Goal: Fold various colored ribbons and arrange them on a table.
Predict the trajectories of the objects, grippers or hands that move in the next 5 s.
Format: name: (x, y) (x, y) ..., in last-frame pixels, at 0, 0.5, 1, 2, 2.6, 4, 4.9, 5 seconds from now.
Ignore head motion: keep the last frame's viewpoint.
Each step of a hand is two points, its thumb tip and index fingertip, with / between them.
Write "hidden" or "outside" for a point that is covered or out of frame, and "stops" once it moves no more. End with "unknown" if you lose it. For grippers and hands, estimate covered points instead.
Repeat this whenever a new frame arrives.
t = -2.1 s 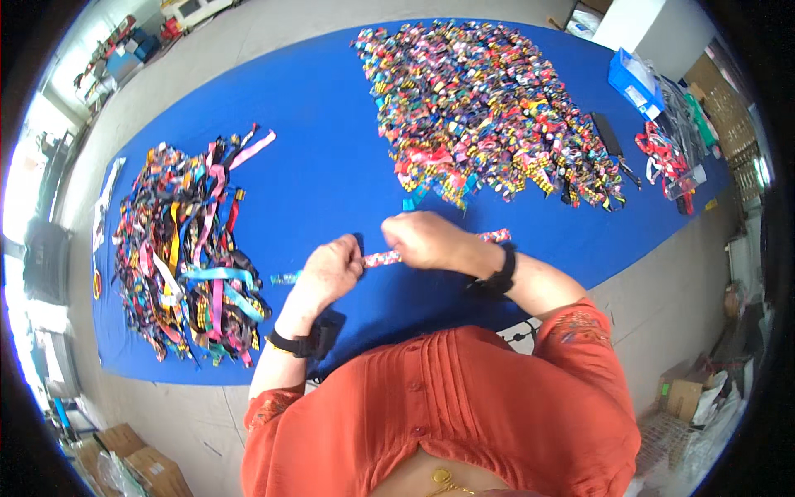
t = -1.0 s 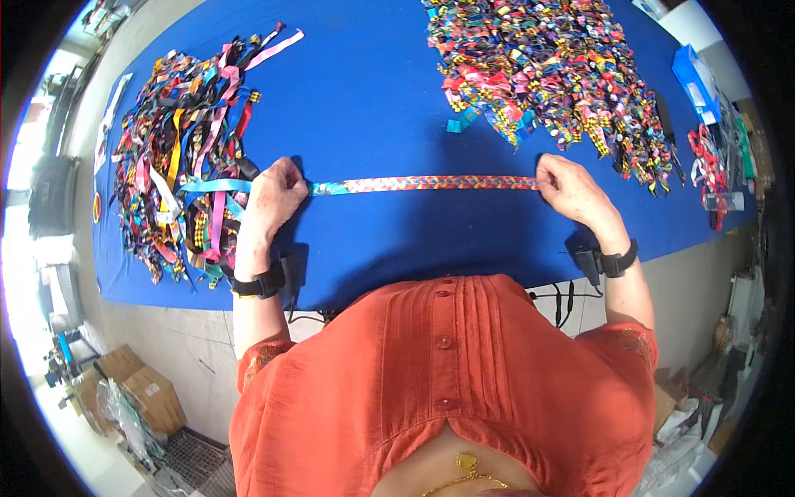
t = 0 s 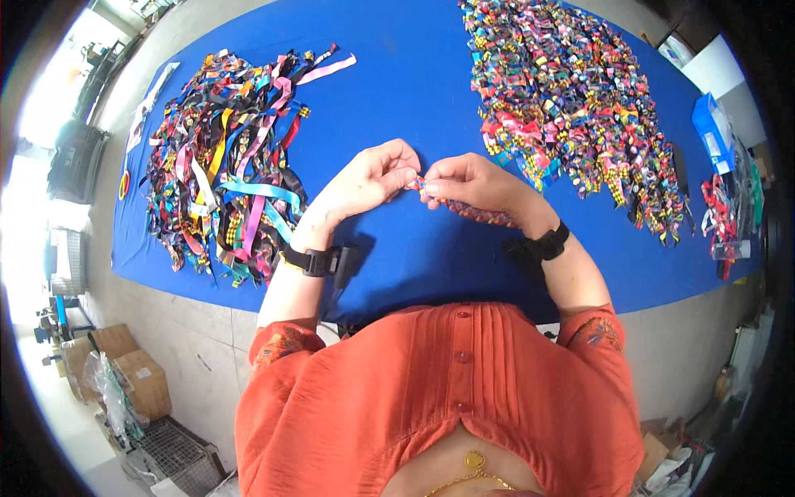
red and blue patterned ribbon: (429, 191) (412, 131) (409, 141) (412, 145) (413, 153) (399, 142) (405, 139) (406, 140)
left hand: (417, 177)/(410, 180) (406, 134)/(415, 139) (405, 144)/(407, 146) (406, 147)/(414, 150) (401, 141)/(408, 147) (380, 125)/(389, 126) (374, 125)/(386, 135) (372, 125)/(384, 135)
right hand: (427, 184)/(424, 199) (427, 129)/(407, 130) (416, 153)/(403, 134) (413, 154)/(402, 136) (422, 146)/(416, 136) (415, 164)/(414, 167) (431, 141)/(426, 132) (432, 141)/(428, 130)

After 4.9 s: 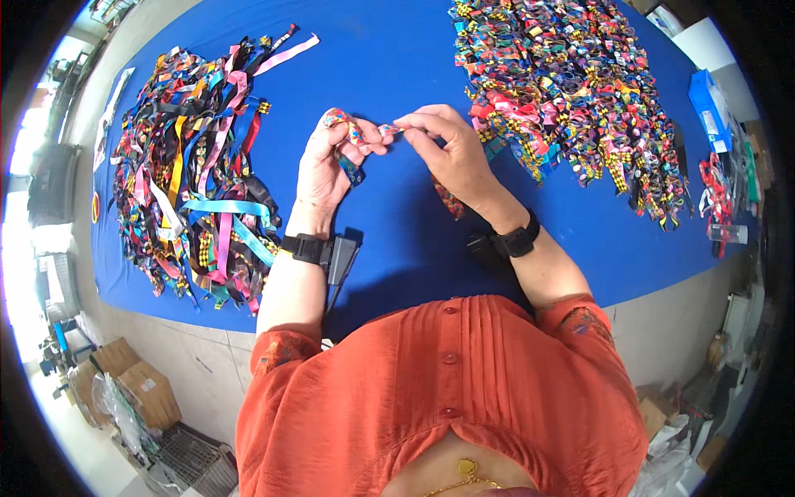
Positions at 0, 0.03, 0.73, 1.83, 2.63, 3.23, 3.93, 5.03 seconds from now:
red and blue patterned ribbon: (380, 132) (381, 132) (388, 147) (390, 153) (390, 156) (394, 140) (399, 133) (403, 140)
left hand: (341, 119)/(357, 129) (339, 119)/(354, 129) (377, 141)/(384, 147) (366, 125)/(377, 126) (378, 138)/(389, 139) (362, 126)/(375, 122) (358, 109)/(377, 107) (384, 120)/(394, 123)
right hand: (410, 130)/(405, 119) (412, 130)/(406, 118) (406, 135)/(399, 140) (416, 122)/(408, 128) (414, 134)/(398, 134) (437, 108)/(420, 110) (431, 109)/(415, 117) (420, 118)/(410, 129)

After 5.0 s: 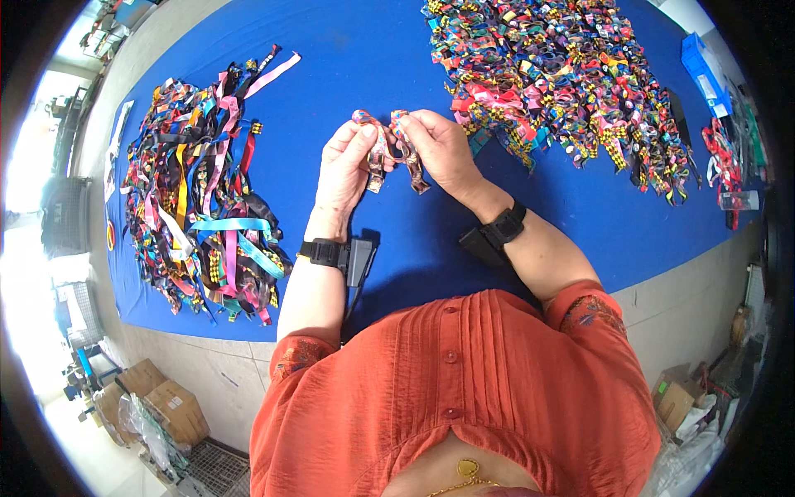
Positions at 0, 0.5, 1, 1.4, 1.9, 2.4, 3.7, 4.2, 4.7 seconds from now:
left hand: (368, 126)/(379, 128) (373, 126)/(383, 130) (366, 126)/(378, 131) (372, 122)/(389, 128) (365, 123)/(376, 132) (379, 125)/(388, 135) (386, 129)/(384, 132) (399, 140)/(395, 139) (394, 134)/(390, 137)

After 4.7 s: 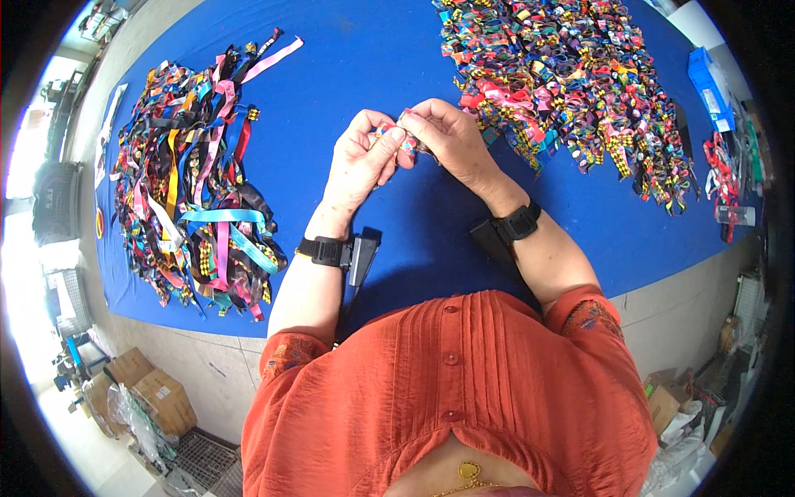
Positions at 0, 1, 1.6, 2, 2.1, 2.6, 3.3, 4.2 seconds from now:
left hand: (400, 127)/(395, 129) (390, 133)/(373, 136) (405, 148)/(384, 148) (404, 145)/(389, 147) (405, 142)/(390, 146) (402, 137)/(389, 141) (406, 143)/(402, 138) (410, 154)/(417, 141)
right hand: (409, 122)/(406, 123) (404, 147)/(404, 137) (409, 143)/(402, 127) (408, 134)/(404, 124) (409, 132)/(405, 123) (409, 136)/(406, 125) (415, 115)/(413, 128) (423, 126)/(424, 138)

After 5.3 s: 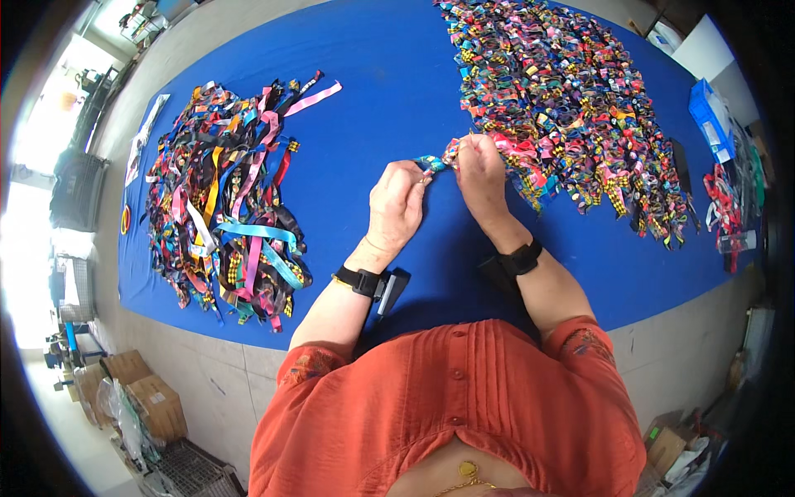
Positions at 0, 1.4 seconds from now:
red and blue patterned ribbon: (437, 162) (423, 176)
left hand: (424, 180)/(420, 180) (424, 179)/(413, 155)
right hand: (461, 141)/(457, 147) (439, 157)/(437, 159)

